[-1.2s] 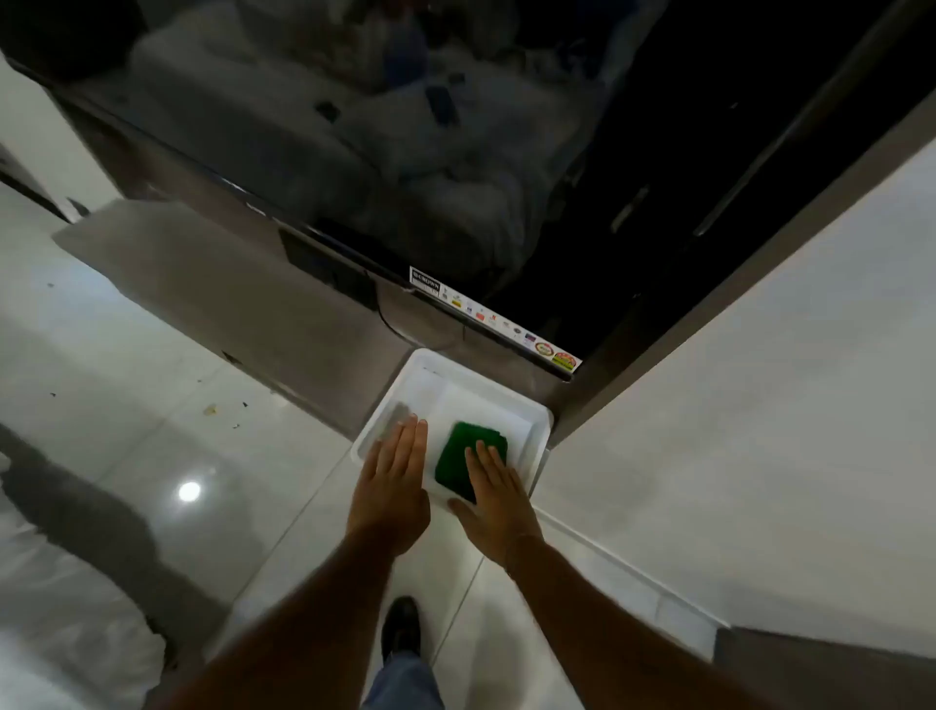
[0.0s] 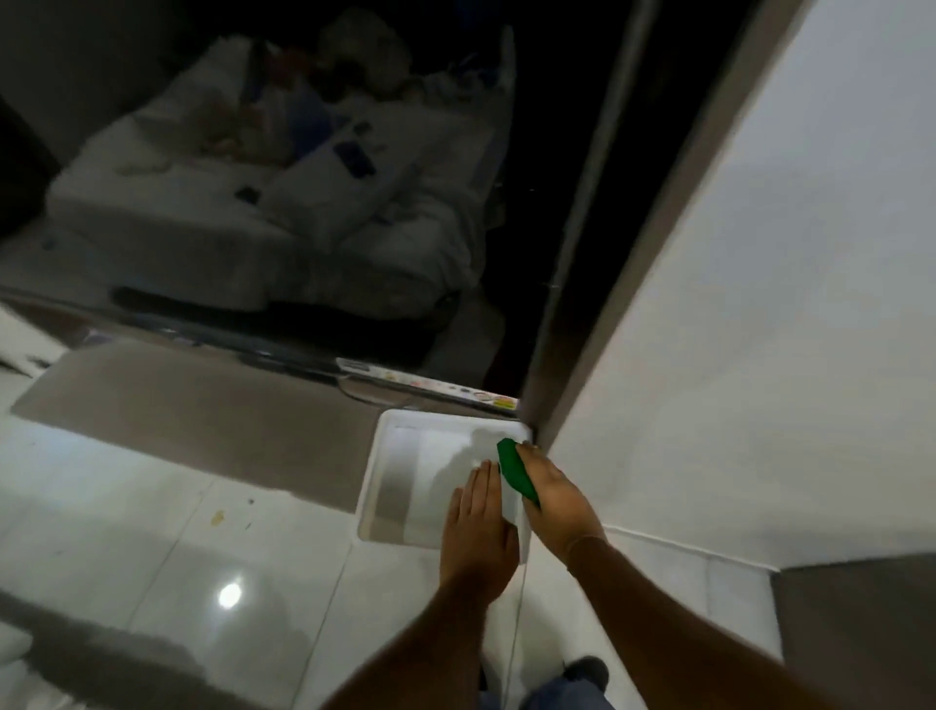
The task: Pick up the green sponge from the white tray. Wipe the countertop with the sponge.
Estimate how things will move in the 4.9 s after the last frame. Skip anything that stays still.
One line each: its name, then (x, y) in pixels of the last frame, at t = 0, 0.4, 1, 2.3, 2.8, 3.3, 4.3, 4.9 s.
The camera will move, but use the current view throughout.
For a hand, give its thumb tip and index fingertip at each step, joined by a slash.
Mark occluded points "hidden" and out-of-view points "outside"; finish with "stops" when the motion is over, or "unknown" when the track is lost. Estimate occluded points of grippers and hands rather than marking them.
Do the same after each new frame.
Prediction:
green sponge: (516, 470) (801, 578) outside outside outside outside outside outside
left hand: (510, 516)/(494, 465) (737, 591)/(731, 526) outside outside outside outside outside outside
right hand: (517, 479)/(518, 444) (801, 613)/(825, 558) outside outside outside outside outside outside

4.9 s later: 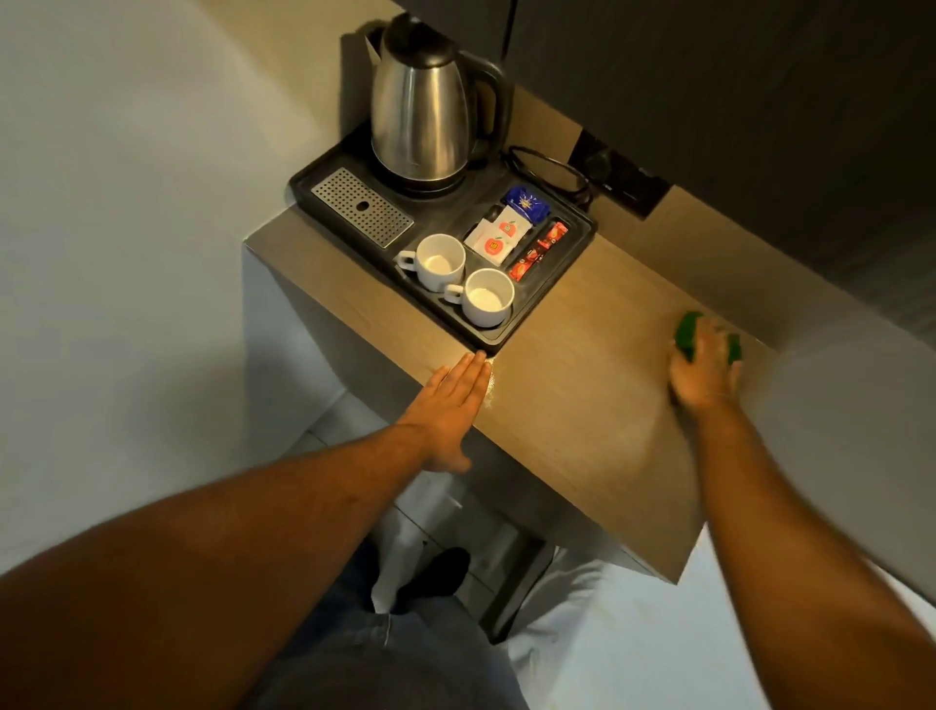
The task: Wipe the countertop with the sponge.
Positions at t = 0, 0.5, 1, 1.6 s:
green sponge: (706, 341) (664, 492) (566, 397) (347, 402)
left hand: (472, 462)/(485, 361) (469, 462)/(486, 360) (460, 454)/(474, 367) (324, 450)/(296, 383)
right hand: (677, 345)/(711, 326) (629, 515)/(673, 471) (540, 422)/(568, 366) (331, 429)/(337, 379)

